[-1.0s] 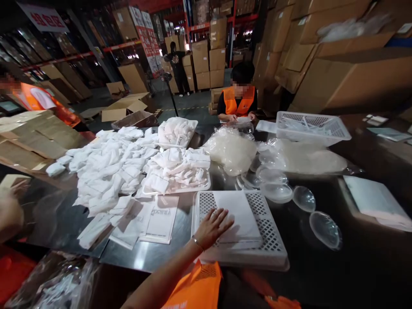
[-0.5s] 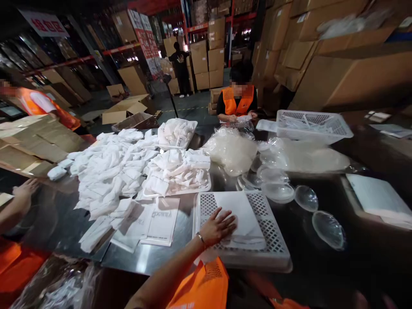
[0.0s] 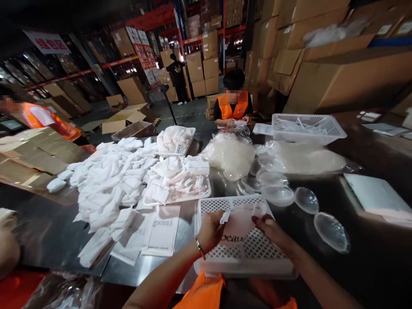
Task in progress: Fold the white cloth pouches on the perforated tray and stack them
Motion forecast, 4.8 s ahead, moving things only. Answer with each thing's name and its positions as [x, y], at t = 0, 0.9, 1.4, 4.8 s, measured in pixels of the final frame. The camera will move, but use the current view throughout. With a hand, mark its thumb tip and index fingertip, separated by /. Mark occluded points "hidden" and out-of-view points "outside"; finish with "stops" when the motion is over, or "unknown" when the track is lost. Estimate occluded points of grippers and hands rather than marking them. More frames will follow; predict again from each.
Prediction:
white cloth pouch: [241, 221] [235, 229] [239, 233] hidden
white cloth pouch: [162, 230] [162, 230] [162, 230] [219, 223]
clear oval silicone pad: [306, 200] [306, 200] [306, 200] [315, 211]
left hand: [225, 215]/[228, 224] [218, 237]/[225, 243] [216, 226]/[219, 235] [225, 247]/[232, 242]

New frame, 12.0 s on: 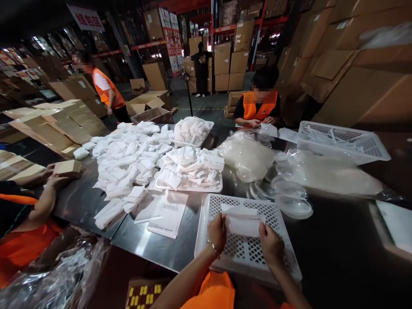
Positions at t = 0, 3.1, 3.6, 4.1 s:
white cloth pouch: [243, 221] [134, 198] stops
white cloth pouch: [168, 214] [168, 213] [217, 211] [227, 220]
clear oval silicone pad: [295, 207] hidden hidden [307, 208]
left hand: [223, 216]/[225, 223] [158, 202]/[155, 206] [235, 231]/[231, 228] [242, 248]/[241, 228]

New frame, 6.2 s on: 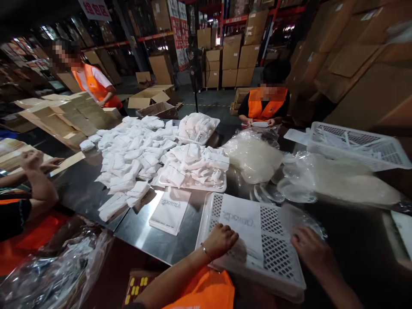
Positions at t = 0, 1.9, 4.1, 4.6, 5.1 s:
white cloth pouch: [241, 227] [236, 216] [249, 228] [248, 233] [247, 233]
left hand: [235, 240]/[234, 239] [261, 228]/[262, 219] [237, 240]/[231, 250] [226, 240]/[222, 251] [219, 233]/[230, 223]

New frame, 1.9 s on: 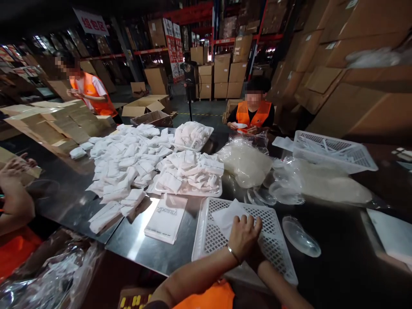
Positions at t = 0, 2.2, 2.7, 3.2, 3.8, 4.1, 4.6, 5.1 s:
white cloth pouch: [232, 220] [245, 231] [243, 236] [243, 237] [252, 251] [248, 234] [241, 238] [244, 236]
left hand: [256, 230]/[256, 222] [234, 244]/[229, 254] [223, 244]/[220, 257] [217, 238]/[226, 228] [229, 241]/[246, 233] [231, 223]/[245, 220] [229, 252]/[238, 252] [226, 242]/[234, 241]

